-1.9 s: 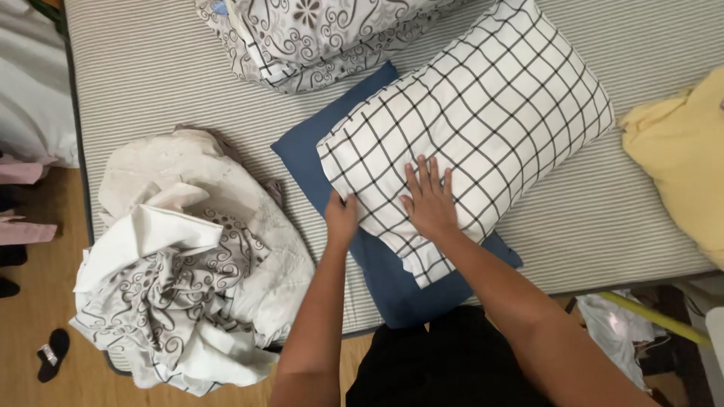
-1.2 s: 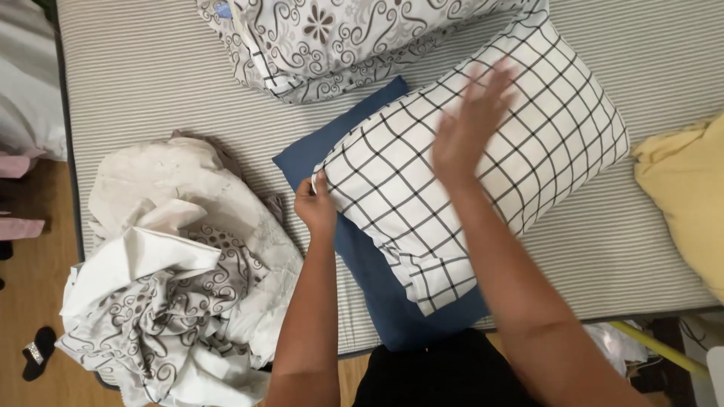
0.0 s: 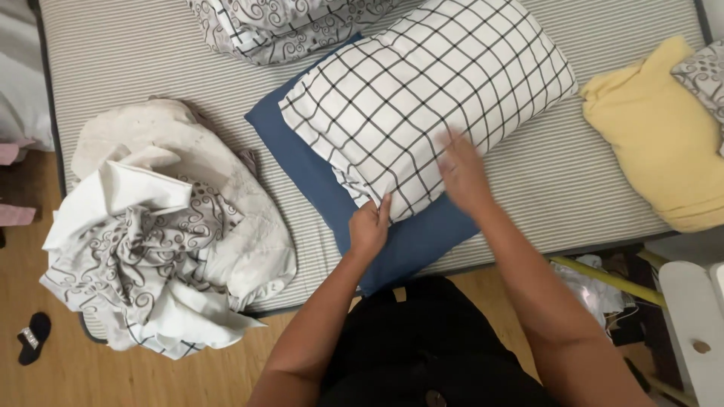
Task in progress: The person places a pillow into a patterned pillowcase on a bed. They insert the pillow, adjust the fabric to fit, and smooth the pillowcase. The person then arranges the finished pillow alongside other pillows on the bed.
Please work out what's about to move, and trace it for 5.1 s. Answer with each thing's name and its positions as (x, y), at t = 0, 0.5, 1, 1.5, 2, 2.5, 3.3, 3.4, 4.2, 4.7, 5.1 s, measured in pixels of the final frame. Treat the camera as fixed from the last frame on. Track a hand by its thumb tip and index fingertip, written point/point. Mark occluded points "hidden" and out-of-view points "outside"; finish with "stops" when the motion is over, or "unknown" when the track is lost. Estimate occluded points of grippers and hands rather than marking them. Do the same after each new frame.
white grid-patterned pillow: (425, 102) (435, 112) (443, 111) (450, 106) (544, 131) (419, 133) (419, 121) (408, 128) (414, 111) (407, 103) (409, 110)
left hand: (390, 197)/(382, 221) (375, 224)/(371, 242) (398, 230)/(381, 215) (410, 202)/(417, 191) (496, 200)/(521, 174) (314, 170)/(286, 164) (370, 176)/(372, 180) (331, 177)/(344, 194) (318, 130)/(310, 142) (275, 132)/(289, 140) (269, 145)/(267, 145)
right hand: (443, 158)/(441, 139) (385, 195)/(391, 165) (426, 232)/(418, 202) (466, 185)/(464, 179) (579, 124)/(574, 101) (407, 167)/(423, 128) (399, 225)/(400, 212) (395, 228)/(390, 217) (388, 191)/(381, 176) (408, 91)/(425, 54) (340, 155)/(350, 122)

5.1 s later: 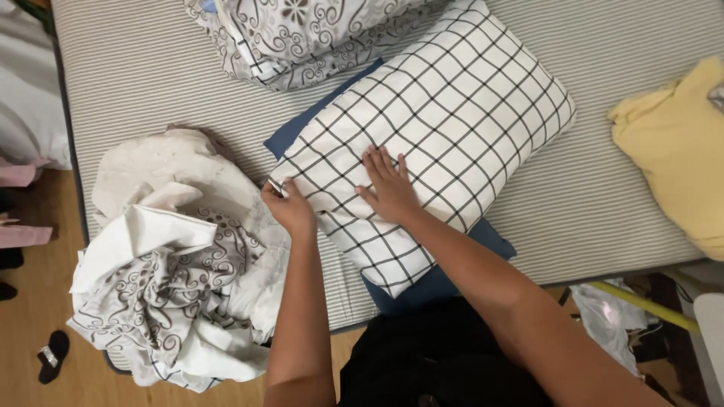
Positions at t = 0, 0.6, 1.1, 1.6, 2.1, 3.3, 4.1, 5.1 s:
white grid-patterned pillow: (428, 145) (431, 137) (451, 157) (485, 170) (485, 179) (464, 157) (464, 157) (460, 181)
left hand: (285, 182)/(282, 180) (435, 227)/(444, 196) (419, 249)/(437, 214) (433, 275)/(446, 247) (474, 196)/(465, 174) (446, 123)/(424, 90) (425, 155)/(400, 136) (385, 188)/(338, 196)
right hand: (357, 189)/(365, 154) (488, 174)/(497, 167) (524, 160)/(502, 155) (557, 190)/(544, 190) (566, 155)/(595, 134) (494, 130)/(506, 101) (517, 147)/(527, 127) (498, 206)/(520, 222)

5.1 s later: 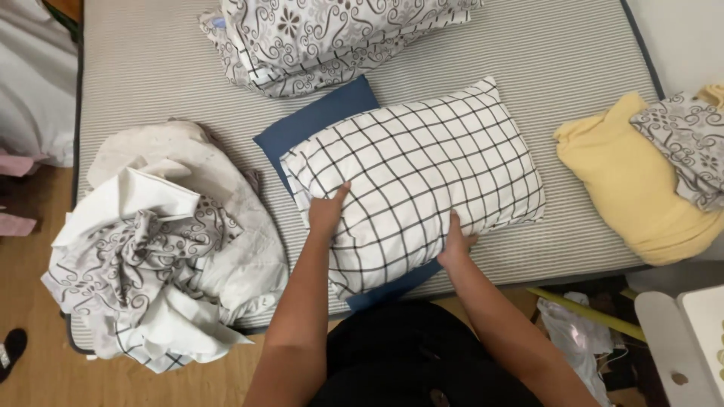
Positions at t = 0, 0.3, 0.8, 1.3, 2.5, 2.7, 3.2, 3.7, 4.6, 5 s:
white grid-patterned pillow: (413, 181) (416, 193) (383, 172) (374, 34) (313, 13) (312, 35) stops
blue pillow: (315, 122) (315, 122) (315, 122) (315, 122) (315, 122) (315, 122) (315, 122) (350, 199) (406, 197) (401, 192)
left hand: (348, 185)/(307, 193) (362, 200)/(355, 197) (333, 191)/(332, 182) (297, 148)/(292, 129) (347, 111)/(316, 92) (347, 121)/(316, 105) (332, 193)/(309, 182) (335, 221)/(319, 233) (427, 230)/(437, 224) (473, 233)/(461, 223)
right hand: (453, 212)/(476, 232) (462, 217)/(446, 214) (456, 197)/(442, 187) (447, 58)/(434, 26) (358, 97)/(370, 55) (355, 110)/(367, 67) (389, 216)/(398, 189) (416, 248)/(443, 233) (503, 194)/(524, 166) (485, 252)/(483, 215)

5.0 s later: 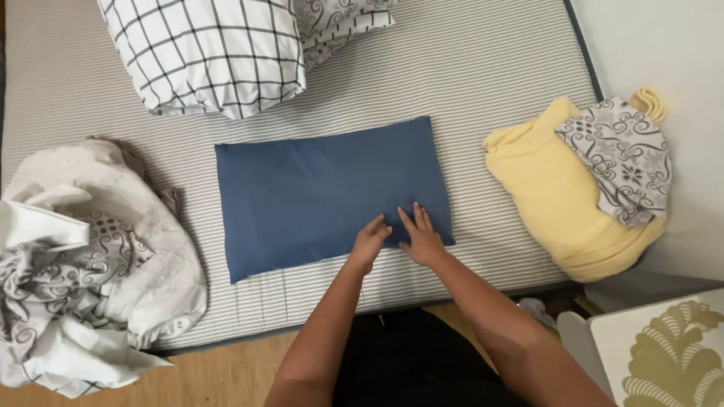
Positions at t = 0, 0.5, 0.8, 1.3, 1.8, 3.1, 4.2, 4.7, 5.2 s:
gray floral pillowcase: (620, 156) (620, 156) (620, 156) (620, 156) (614, 140) (419, 169) (427, 166) (410, 167) (388, 144)
left hand: (389, 228)/(383, 218) (418, 219)/(416, 200) (457, 208)/(458, 189) (583, 186)/(583, 171) (580, 186)/(576, 180) (334, 173)/(334, 165) (343, 168)/(348, 179) (297, 161)/(312, 155) (289, 127)/(293, 131)
right hand: (402, 247)/(399, 209) (416, 219)/(421, 197) (457, 211)/(468, 194) (602, 195)/(612, 185) (622, 181)/(625, 181) (342, 177)/(343, 154) (375, 162)/(372, 136) (372, 166)/(369, 143) (424, 94)/(421, 94)

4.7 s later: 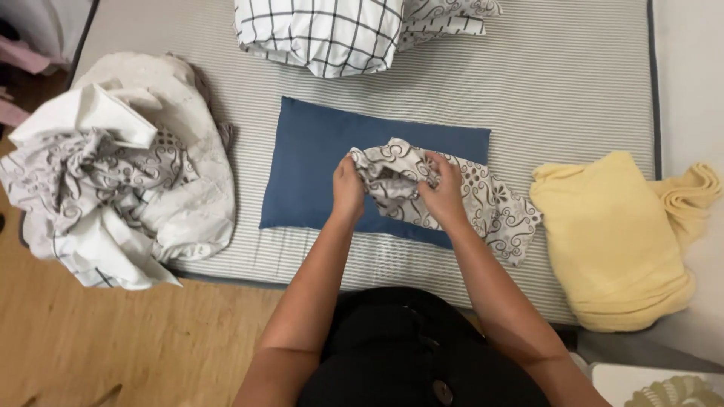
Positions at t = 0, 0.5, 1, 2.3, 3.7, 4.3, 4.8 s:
gray floral pillowcase: (452, 194) (438, 166) (423, 174) (417, 91) (393, 180) (397, 171) (393, 178)
left hand: (349, 155)/(366, 154) (355, 120)/(356, 125) (339, 136)/(346, 135) (273, 71)/(287, 65) (367, 150)/(363, 162) (321, 160)/(324, 163) (315, 162)/(330, 165)
right hand: (422, 184)/(426, 160) (497, 129)/(494, 129) (495, 175)/(518, 168) (549, 129)/(557, 114) (426, 162)/(434, 156) (476, 202)/(478, 205) (444, 209)/(461, 200)

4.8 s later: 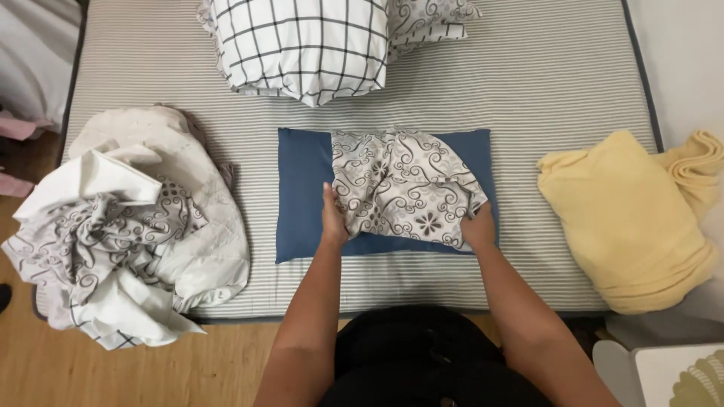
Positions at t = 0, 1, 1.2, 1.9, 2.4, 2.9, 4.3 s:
gray floral pillowcase: (405, 188) (411, 200) (410, 201) (445, 158) (443, 157) (449, 153) (459, 148)
left hand: (329, 187)/(344, 187) (354, 227)/(345, 230) (350, 196)/(334, 201) (394, 190)/(396, 184) (408, 208)/(405, 201) (398, 190)/(399, 173) (435, 190)/(439, 184)
right hand: (465, 214)/(480, 203) (488, 211)/(503, 197) (483, 191)/(495, 186) (461, 183)/(473, 171) (462, 190)/(461, 189) (454, 206)/(449, 192) (472, 172)/(474, 167)

